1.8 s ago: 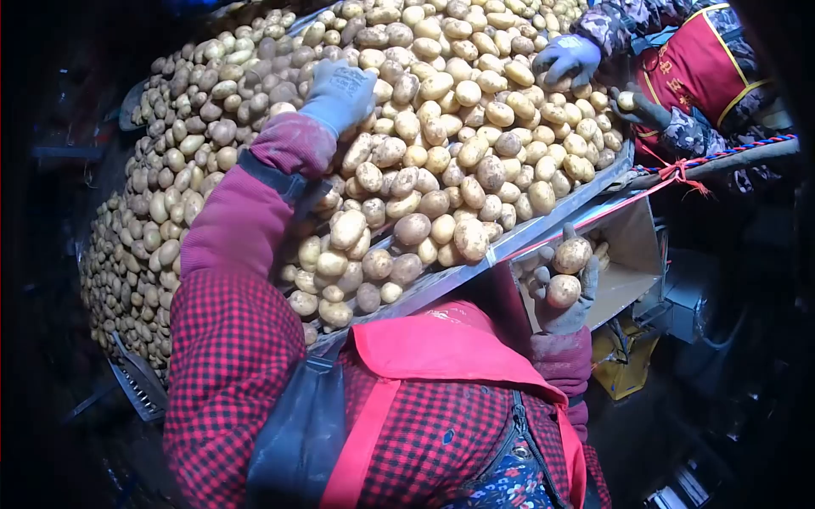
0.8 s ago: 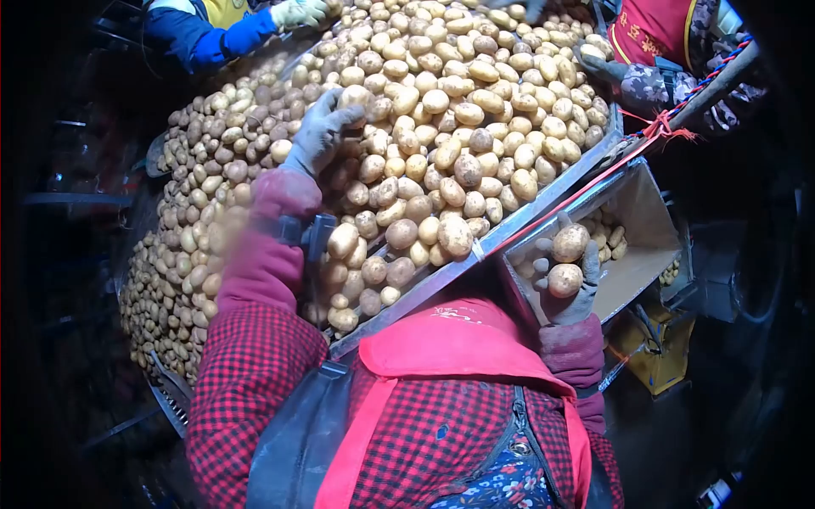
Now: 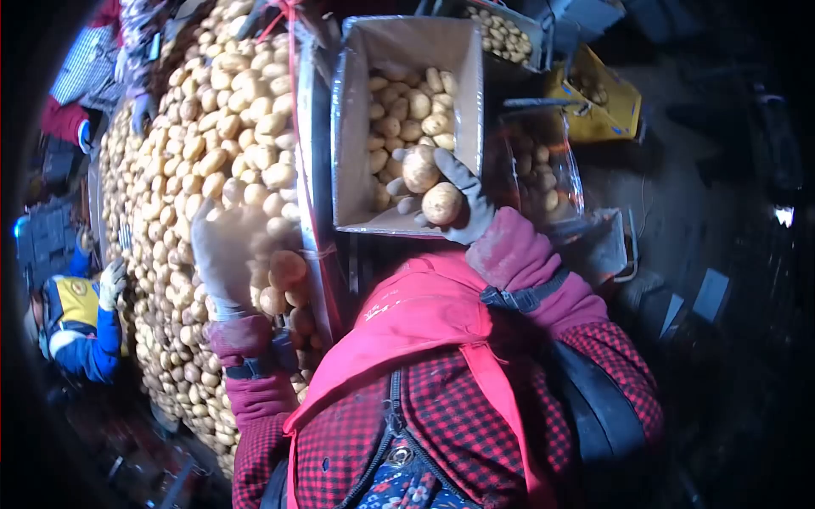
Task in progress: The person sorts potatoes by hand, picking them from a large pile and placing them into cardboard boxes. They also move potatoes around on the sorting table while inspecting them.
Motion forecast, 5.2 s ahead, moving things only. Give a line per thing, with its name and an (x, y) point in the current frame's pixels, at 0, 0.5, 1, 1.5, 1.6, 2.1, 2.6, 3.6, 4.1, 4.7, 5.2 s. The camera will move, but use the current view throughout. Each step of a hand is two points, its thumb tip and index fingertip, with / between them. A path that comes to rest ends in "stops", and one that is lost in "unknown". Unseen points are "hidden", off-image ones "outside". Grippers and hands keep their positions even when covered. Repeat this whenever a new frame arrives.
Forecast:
pair of round blemished potatoes: (432, 186) (485, 201) (544, 161) hidden hidden hidden hidden hidden hidden hidden hidden
brownish oval potato: (308, 229) (475, 191) (542, 149) hidden hidden hidden hidden hidden hidden hidden hidden
long pale potato: hidden hidden hidden hidden hidden hidden hidden (549, 127) (512, 114) (578, 175) hidden
left hand: (211, 220)/(219, 191) (460, 220)/(465, 173) (393, 225)/(390, 202) (360, 240)/(355, 219) (343, 250)/(337, 231) (281, 307)/(259, 296) (275, 276)/(251, 259) stops
right hand: (446, 148)/(400, 159) (516, 165)/(475, 161) (569, 149)/(552, 148) (561, 132)/(548, 124) (546, 114)/(529, 100) (485, 95)/(465, 86) (532, 131)/(529, 135) (565, 128)/(546, 128) (541, 108)/(519, 90) (596, 170)/(583, 165) (547, 153)/(547, 154)

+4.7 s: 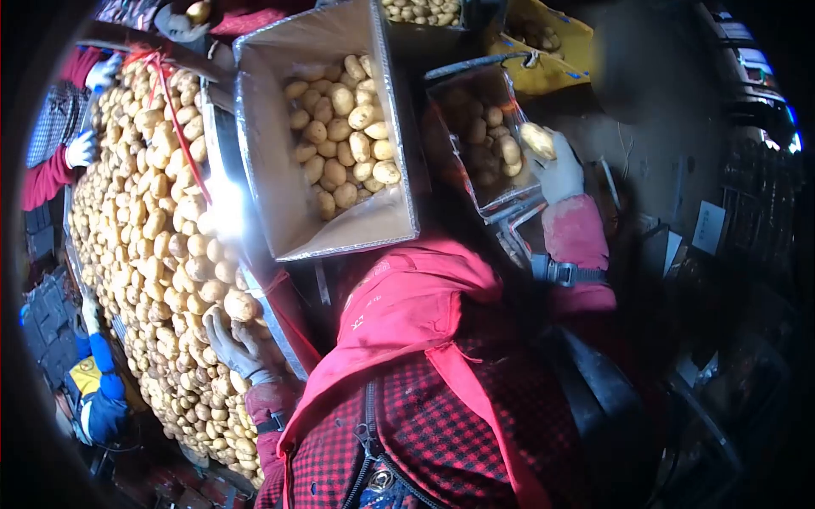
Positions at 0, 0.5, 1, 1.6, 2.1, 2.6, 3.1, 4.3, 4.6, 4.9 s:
right hand: (557, 132)/(542, 128) (501, 120)/(503, 120) (500, 118)/(497, 120) (485, 119)/(489, 115) (494, 131)/(495, 130) (469, 131)/(469, 128) (481, 92)/(481, 77) (213, 288)/(207, 280) (216, 283)/(212, 277) (209, 277)/(213, 276)

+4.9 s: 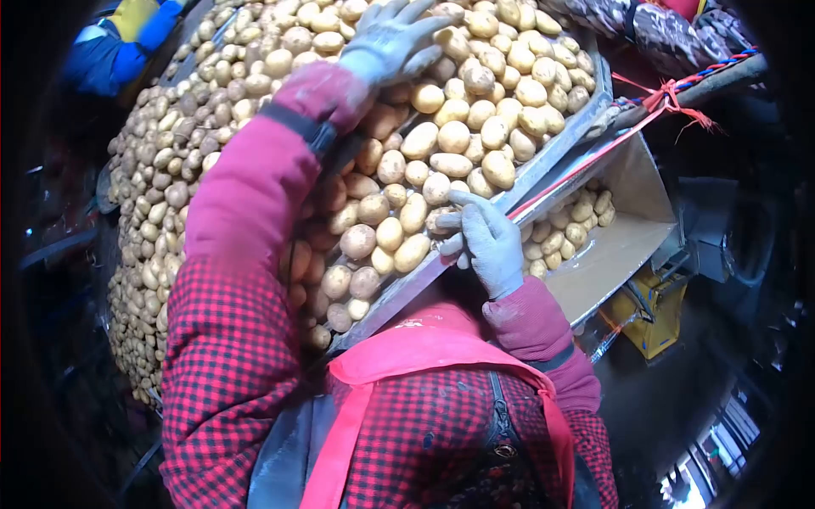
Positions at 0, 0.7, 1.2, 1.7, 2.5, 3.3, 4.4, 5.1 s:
left hand: (436, 53)/(449, 20) (310, 247)/(300, 214) (327, 152)/(324, 94) (248, 97)/(244, 75) (343, 80)/(365, 37) (341, 31)/(341, 13) (408, 138)/(416, 93) (432, 66)/(427, 31)
right hand: (467, 208)/(451, 199) (468, 206)/(450, 196) (431, 202)/(418, 182) (424, 211)/(411, 188) (420, 213)/(408, 190) (425, 216)/(412, 192) (461, 156)/(427, 140) (454, 160)/(413, 154)

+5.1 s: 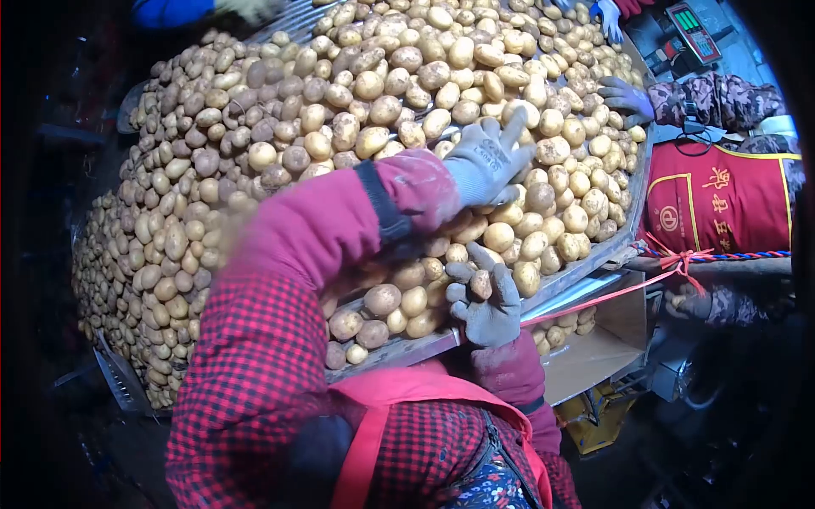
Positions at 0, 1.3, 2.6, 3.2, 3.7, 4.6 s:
small pinkish potato: (481, 285) (485, 287) (490, 288) (489, 292) (488, 332) hidden
spotted yellow oval potato: hidden hidden (381, 218) (381, 218) (416, 228) (528, 364)
left hand: (514, 170)/(524, 135) (432, 180)/(469, 153) (371, 214)/(374, 191) (372, 217)/(372, 194) (414, 258)/(424, 222) (541, 370)/(540, 361)
right hand: (504, 268)/(470, 246) (512, 272)/(475, 249) (517, 273)/(481, 246) (512, 279)/(480, 259) (507, 311)/(482, 294) (523, 386)/(552, 365)

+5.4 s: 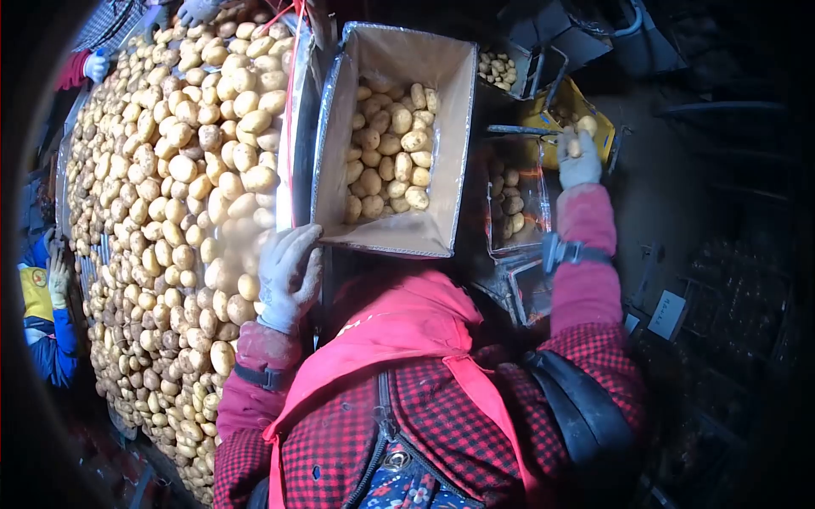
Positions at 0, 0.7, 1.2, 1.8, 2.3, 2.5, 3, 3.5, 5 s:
small pinkish potato: (573, 148) (276, 245) (254, 265) (283, 270) (301, 223) (309, 221) (297, 235) (530, 217) (514, 137)
smooth yellow potato: hidden hidden (186, 274) (313, 286) (326, 245) (332, 247) (326, 261) (528, 241) (512, 151)
left hand: (315, 254)/(316, 229) (186, 285)/(166, 279) (196, 281)/(179, 258) (194, 225)/(179, 216) (197, 233)/(189, 224) (199, 229)/(189, 222) (248, 235)/(252, 201) (332, 231)/(338, 194) (336, 271)/(333, 240)
right hand: (585, 132)/(578, 128) (250, 217)/(242, 218) (236, 241)/(226, 238) (264, 240)/(252, 258) (306, 180)/(271, 197) (306, 192)/(280, 206) (289, 205)/(267, 223) (534, 193)/(515, 191) (524, 126)/(508, 118)

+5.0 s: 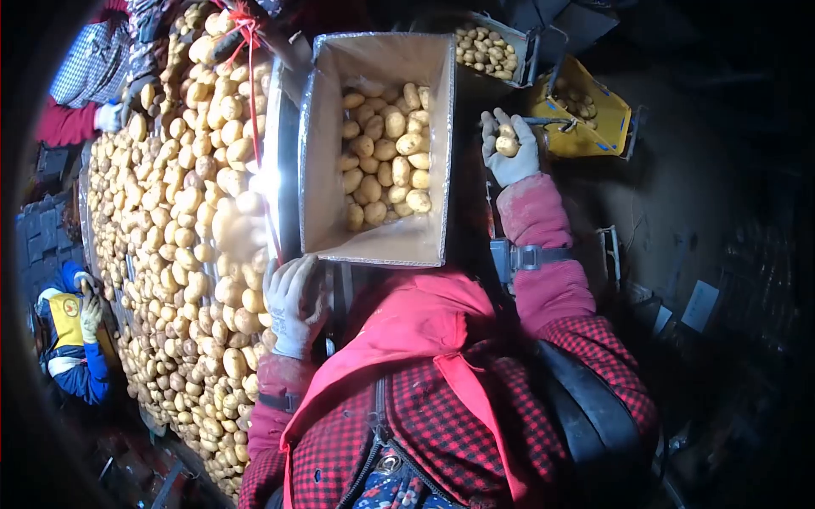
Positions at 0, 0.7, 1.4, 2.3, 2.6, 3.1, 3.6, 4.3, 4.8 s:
left hand: (320, 287)/(313, 259) (318, 286)/(318, 256) (235, 317)/(218, 300) (191, 275)/(186, 274) (193, 278)/(187, 276) (167, 287)/(142, 275) (177, 270)/(149, 256) (153, 212)/(136, 212) (153, 286)/(149, 273)
right hand: (517, 117)/(498, 110) (483, 115)/(461, 112) (262, 233)/(247, 232) (242, 254)/(249, 269) (242, 262)/(248, 269) (216, 242)/(211, 252) (212, 257)/(204, 257) (210, 240)/(204, 255) (211, 237)/(204, 253)

